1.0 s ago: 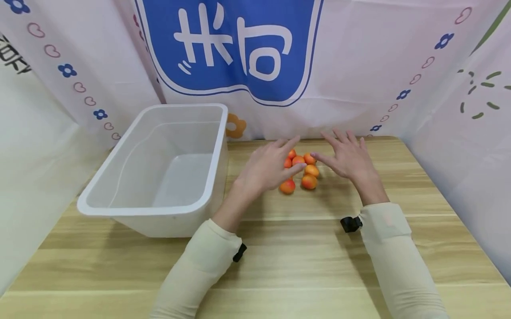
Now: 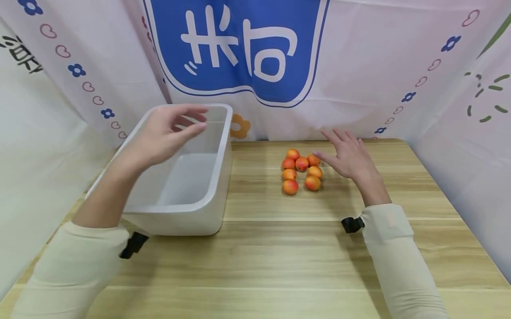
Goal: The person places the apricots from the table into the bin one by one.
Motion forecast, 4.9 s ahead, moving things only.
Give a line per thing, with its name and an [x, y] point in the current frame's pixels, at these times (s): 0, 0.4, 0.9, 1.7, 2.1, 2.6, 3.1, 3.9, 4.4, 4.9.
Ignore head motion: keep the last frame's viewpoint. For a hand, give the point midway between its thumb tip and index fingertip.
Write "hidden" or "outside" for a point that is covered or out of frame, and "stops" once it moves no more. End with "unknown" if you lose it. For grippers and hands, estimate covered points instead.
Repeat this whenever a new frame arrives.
orange-red apricot: [314, 160] [314, 160] [314, 160] [314, 160] [314, 160] [314, 160] [314, 160] [313, 159] [310, 150] [302, 139]
left hand: [201, 119] [144, 116] [125, 132] stops
right hand: [311, 140] [311, 140] [314, 141] [311, 146] [307, 145] [306, 148] [306, 150] [305, 155] [302, 146] [296, 138]

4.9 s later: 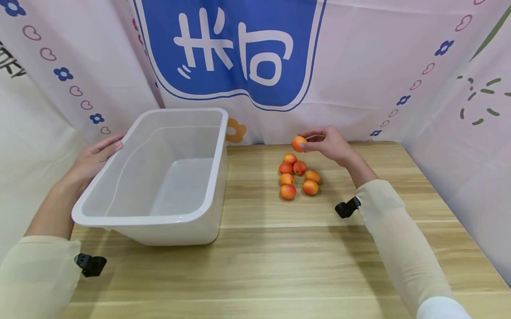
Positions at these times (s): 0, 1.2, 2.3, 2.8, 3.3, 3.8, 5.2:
orange-red apricot: [299, 144] [282, 130] [233, 125] [183, 137] [161, 160] [163, 175] [183, 199]
right hand: [292, 142] [276, 126] [225, 122] [175, 133] [152, 159] [154, 175] [164, 175]

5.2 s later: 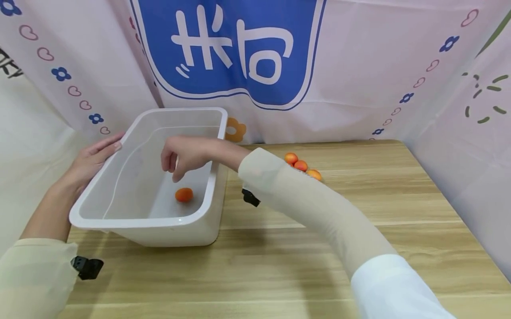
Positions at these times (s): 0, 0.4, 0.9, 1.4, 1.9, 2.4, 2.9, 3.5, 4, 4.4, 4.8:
yellow-orange apricot: [315, 175] [315, 175] [315, 175] [315, 175] [315, 175] [315, 175] [313, 175] [314, 171] [310, 161] [299, 153] [279, 151]
right hand: [162, 176] [174, 161] [224, 143] [266, 148] [297, 159] [304, 171] [303, 172] [305, 167] [301, 158] [291, 151] [272, 148]

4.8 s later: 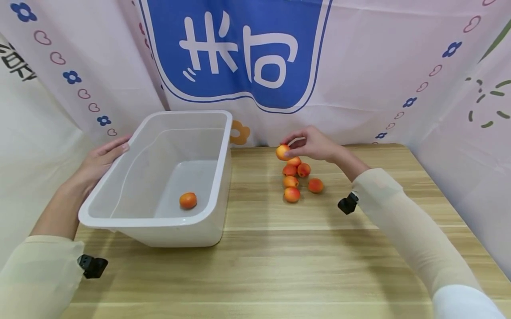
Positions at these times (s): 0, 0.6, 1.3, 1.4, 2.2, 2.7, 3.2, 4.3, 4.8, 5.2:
yellow-orange apricot: [283, 152] [265, 151] [251, 147] [248, 145] [217, 135] [192, 147] [176, 160] [166, 172] [172, 173] [181, 173]
right hand: [276, 151] [258, 150] [243, 146] [240, 145] [207, 134] [180, 146] [164, 160] [153, 172] [161, 175] [165, 166]

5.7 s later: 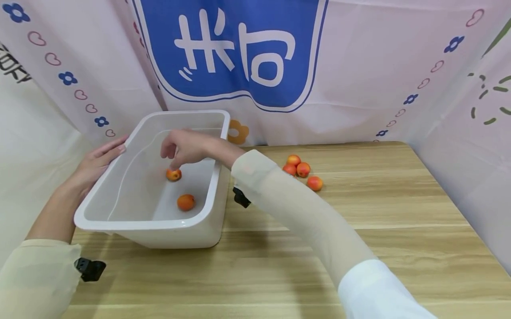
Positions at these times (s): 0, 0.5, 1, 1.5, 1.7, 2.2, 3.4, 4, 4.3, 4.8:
red-blushed apricot: [315, 183] [315, 183] [315, 183] [315, 183] [315, 183] [315, 183] [315, 183] [312, 183] [312, 178] [311, 172]
right hand: [160, 163] [167, 162] [210, 148] [248, 147] [261, 151] [288, 157] [309, 177] [307, 181] [307, 176] [306, 170]

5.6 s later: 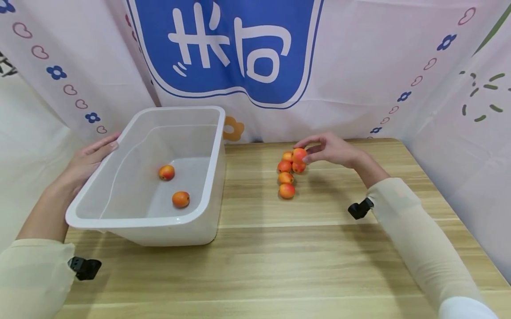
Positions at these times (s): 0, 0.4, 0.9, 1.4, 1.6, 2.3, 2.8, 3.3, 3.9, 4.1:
red-blushed apricot: [300, 156] [295, 152] [287, 147] [276, 142] [270, 139] [236, 133] [208, 130] [183, 141] [168, 157] [166, 160]
right hand: [292, 156] [287, 149] [277, 145] [266, 140] [260, 138] [224, 132] [197, 128] [172, 140] [157, 157] [154, 161]

